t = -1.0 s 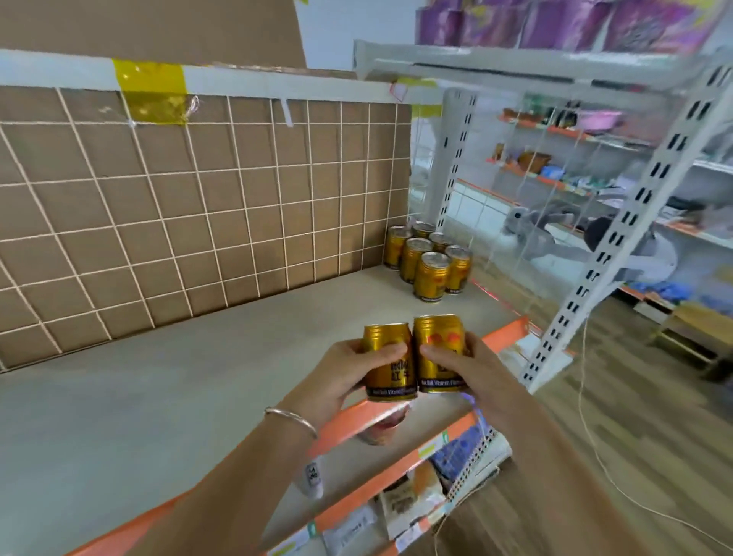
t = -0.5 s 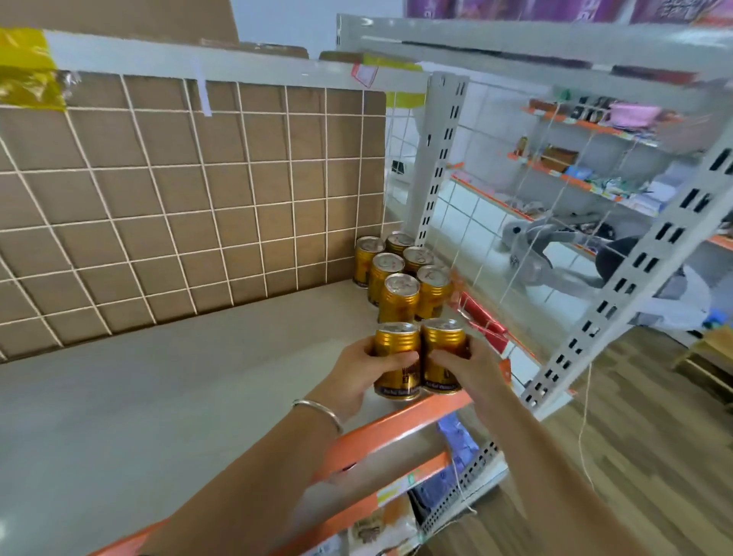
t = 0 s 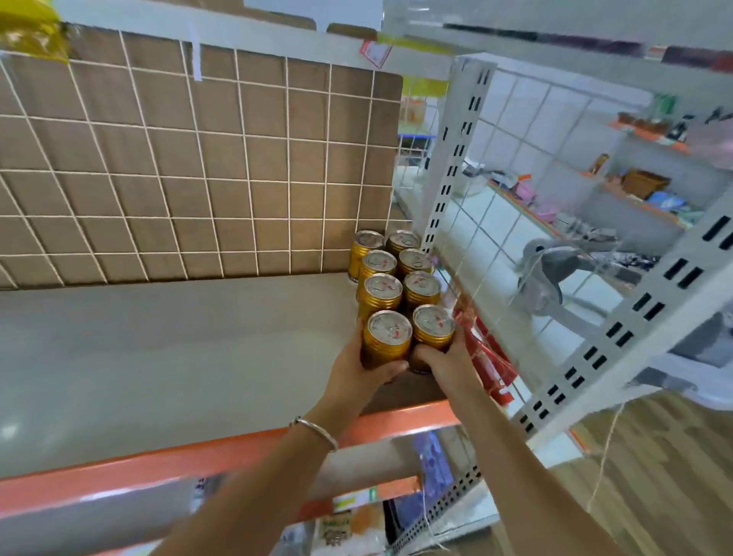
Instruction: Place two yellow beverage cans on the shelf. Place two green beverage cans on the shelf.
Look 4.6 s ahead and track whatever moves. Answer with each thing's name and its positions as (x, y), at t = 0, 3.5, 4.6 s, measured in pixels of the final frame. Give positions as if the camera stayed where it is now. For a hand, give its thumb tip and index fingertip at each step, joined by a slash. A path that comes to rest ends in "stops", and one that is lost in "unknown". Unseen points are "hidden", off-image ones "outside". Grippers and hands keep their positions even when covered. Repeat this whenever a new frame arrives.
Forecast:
left hand: (407, 367)/(385, 323) outside outside
right hand: (407, 355)/(425, 315) outside outside

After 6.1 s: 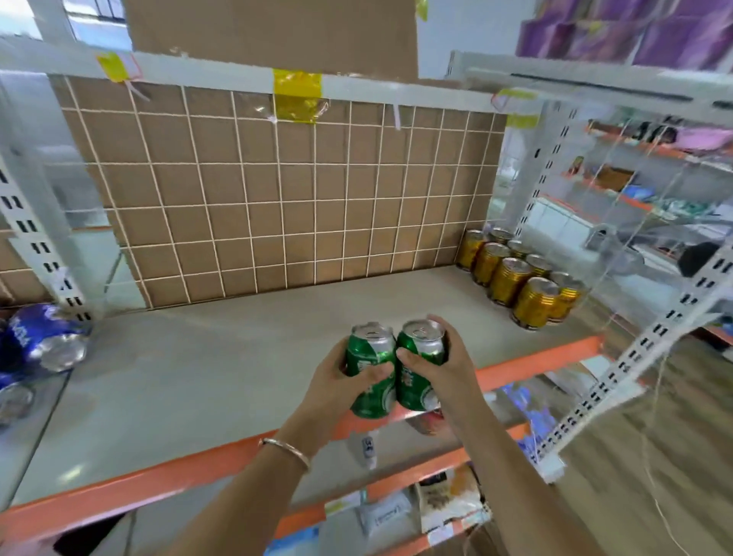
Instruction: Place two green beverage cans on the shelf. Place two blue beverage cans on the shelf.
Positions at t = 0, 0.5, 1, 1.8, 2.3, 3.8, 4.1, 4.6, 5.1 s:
green Sprite can: (371, 369) (396, 317) (415, 280) (420, 261) (435, 243) hidden hidden hidden hidden
green Sprite can: (419, 365) (434, 308) (445, 270) (454, 249) stops
blue Pepsi can: (9, 395) (9, 395) (9, 395) (9, 395) (9, 395) (9, 395) outside outside (4, 425)
left hand: (390, 373)/(376, 343) (419, 326)/(395, 296) (432, 286)/(421, 269) (441, 260)/(412, 252) (434, 278)/(410, 259) outside outside outside (2, 438)/outside
right hand: (396, 358)/(422, 321) (418, 314)/(439, 280) (445, 266)/(451, 236) (458, 249)/(456, 217) (440, 254)/(425, 226) outside outside outside (5, 366)/(78, 337)

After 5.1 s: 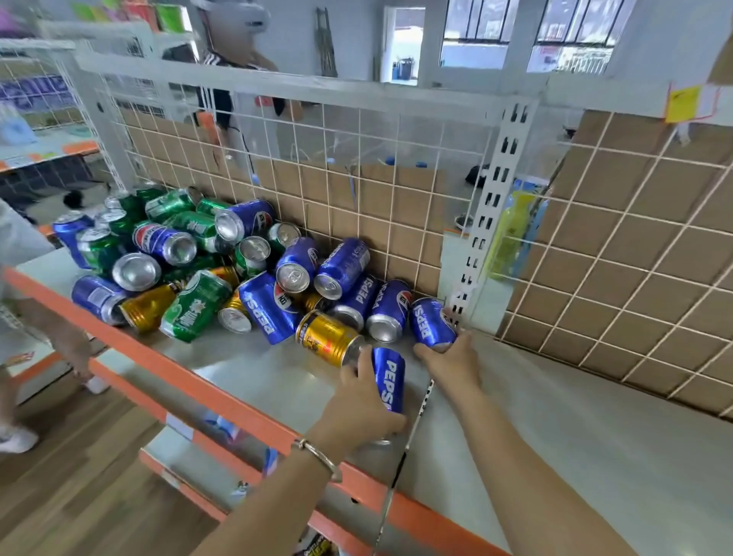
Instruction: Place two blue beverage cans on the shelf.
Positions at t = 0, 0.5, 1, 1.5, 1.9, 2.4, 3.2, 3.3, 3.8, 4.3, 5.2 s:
blue Pepsi can: (386, 387) (375, 389) (363, 391) (378, 387) (389, 385) (388, 382) (626, 546) outside outside outside outside
blue Pepsi can: (433, 324) (423, 368) (422, 394) (467, 405) (489, 408) (467, 439) outside outside outside outside outside
left hand: (406, 419)/(369, 344) (394, 402)/(355, 345) (391, 427)/(347, 373) (395, 395)/(387, 355) (413, 400)/(395, 362) (404, 424)/(394, 368) (650, 511)/outside outside outside outside outside
right hand: (410, 348)/(446, 341) (415, 403)/(446, 365) (407, 437)/(444, 386) (446, 398)/(476, 355) (497, 385)/(529, 393) (453, 451)/(462, 387) outside outside unknown

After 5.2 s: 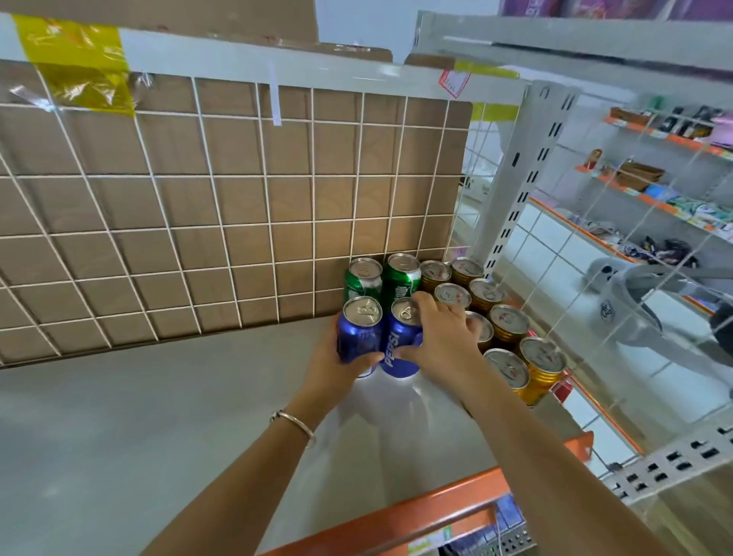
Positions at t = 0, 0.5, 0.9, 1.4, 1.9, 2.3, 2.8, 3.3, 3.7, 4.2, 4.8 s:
blue Pepsi can: (360, 332) (291, 317) (282, 305) stops
blue Pepsi can: (403, 336) (337, 319) (322, 300) stops
left hand: (380, 359)/(359, 318) (315, 333)/(285, 302) (304, 322)/(275, 291) (277, 338)/(270, 314) (262, 410)/(269, 379) (192, 531)/(213, 476) outside outside outside outside outside
right hand: (392, 347)/(411, 293) (330, 331)/(330, 272) (316, 305)/(322, 252) (317, 340)/(308, 277) (255, 445)/(264, 402) outside/(199, 499) outside outside outside outside outside

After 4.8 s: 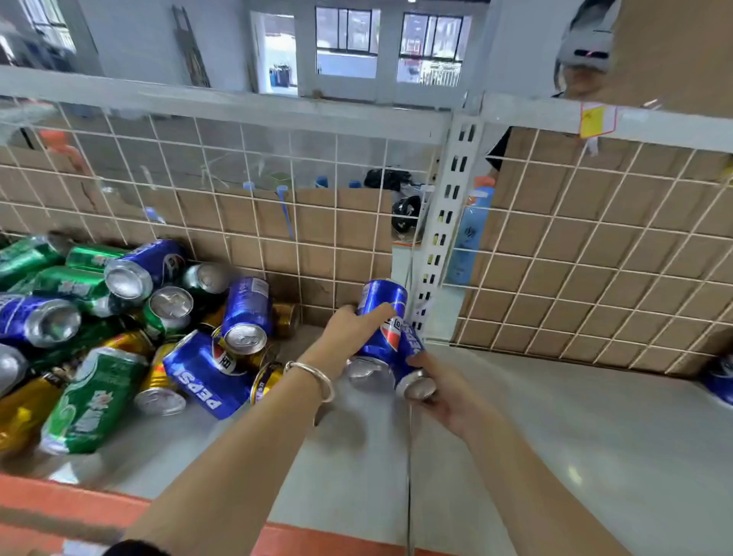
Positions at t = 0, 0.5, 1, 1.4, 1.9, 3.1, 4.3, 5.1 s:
blue Pepsi can: (377, 327) (514, 391) outside outside outside outside (730, 378) outside
blue Pepsi can: (409, 361) (576, 420) outside outside outside outside outside outside
left hand: (393, 308)/(372, 319) (540, 373)/(536, 384) outside outside outside outside (696, 389)/(648, 351) (693, 378)/(639, 334)
right hand: (404, 364)/(403, 370) (556, 445)/(536, 409) outside outside outside outside (725, 378)/(717, 332) outside/(732, 322)

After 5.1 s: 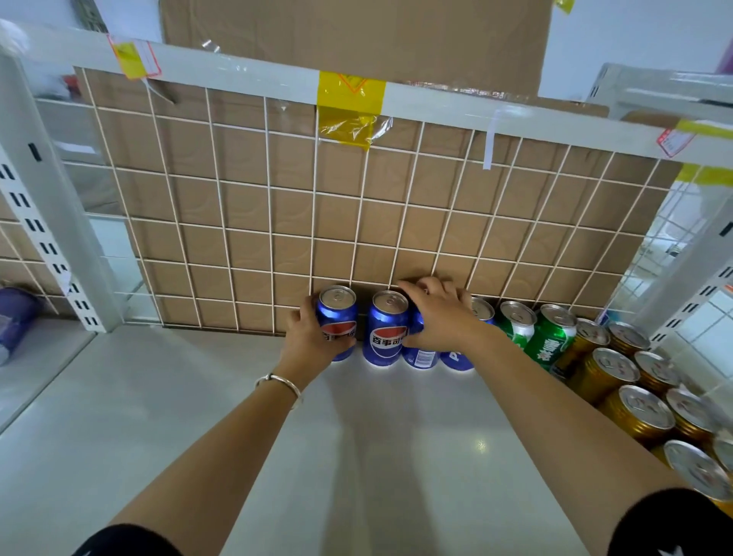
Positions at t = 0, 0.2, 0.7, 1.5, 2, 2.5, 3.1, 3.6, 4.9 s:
blue Pepsi can: (421, 338) (425, 334) (393, 368) (329, 354) (328, 357) (330, 353) (345, 354) (343, 359) hidden
blue Pepsi can: (470, 330) (470, 330) (470, 330) (464, 342) (380, 364) (378, 355) (392, 357) (393, 360) hidden
blue Pepsi can: (336, 322) (339, 319) (337, 318) (337, 318) (337, 318) (345, 312) (346, 307) (342, 308) hidden
blue Pepsi can: (386, 328) (386, 328) (386, 328) (386, 328) (386, 328) (388, 314) (390, 311) (387, 310) hidden
blue Pepsi can: (11, 321) (11, 321) (11, 321) (11, 321) (11, 321) (11, 321) (11, 321) (11, 321) outside
left hand: (356, 341)/(322, 300) (357, 338)/(318, 301) (399, 384)/(384, 338) (345, 376)/(312, 330) (346, 380)/(321, 337) (361, 384)/(314, 325) (365, 373)/(337, 325) (379, 400)/(335, 341) outside
right hand: (400, 339)/(396, 283) (414, 345)/(419, 293) (391, 377)/(376, 329) (458, 346)/(466, 312) (368, 372)/(384, 311) (357, 394)/(384, 329) (371, 403)/(381, 334) (356, 405)/(401, 341) outside

